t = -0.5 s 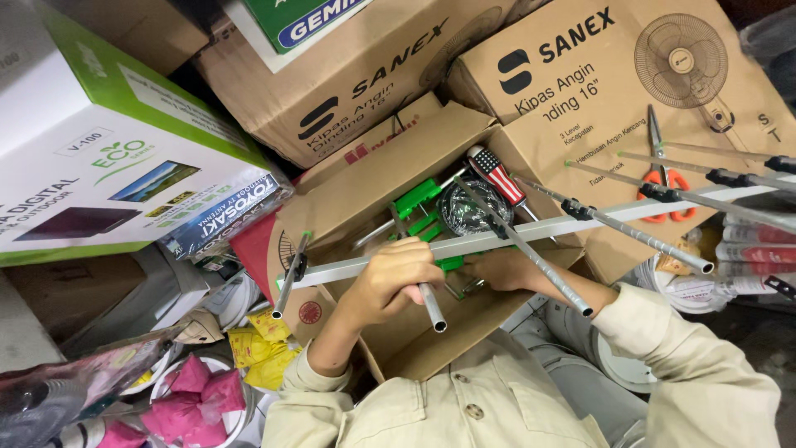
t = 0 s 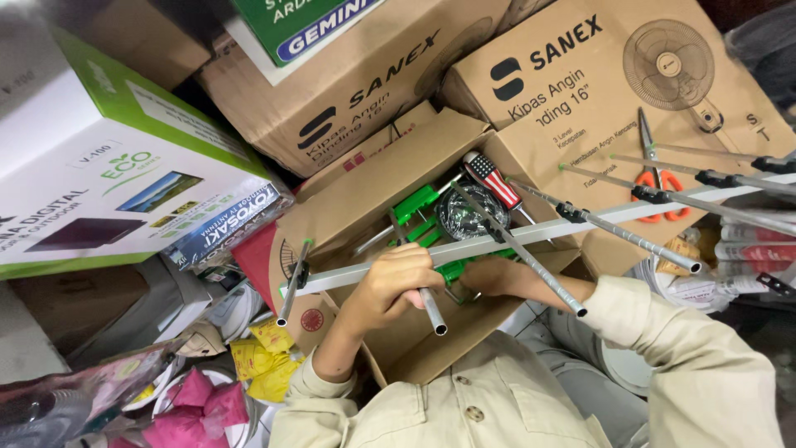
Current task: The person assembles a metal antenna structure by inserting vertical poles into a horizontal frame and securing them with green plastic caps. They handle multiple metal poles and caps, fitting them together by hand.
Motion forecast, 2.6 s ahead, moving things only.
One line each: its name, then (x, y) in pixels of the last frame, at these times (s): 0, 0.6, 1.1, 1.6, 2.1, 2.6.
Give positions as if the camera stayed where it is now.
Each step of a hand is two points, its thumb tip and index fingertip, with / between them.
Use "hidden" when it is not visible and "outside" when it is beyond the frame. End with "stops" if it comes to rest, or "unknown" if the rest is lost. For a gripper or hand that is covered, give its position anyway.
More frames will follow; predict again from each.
silver metal antenna frame with rods: (572, 224) (583, 245) (596, 262) (599, 270) (613, 290) (610, 287)
left hand: (426, 308)/(437, 286) (437, 311)/(445, 292) (447, 317)/(455, 297) (461, 320)/(467, 305) (492, 358)/(491, 341) (492, 358)/(490, 338)
right hand: (475, 283)/(477, 286) (471, 302)/(471, 299) (470, 316)/(461, 307) (510, 363)/(527, 343) (529, 411)/(542, 379) (523, 410)/(527, 383)

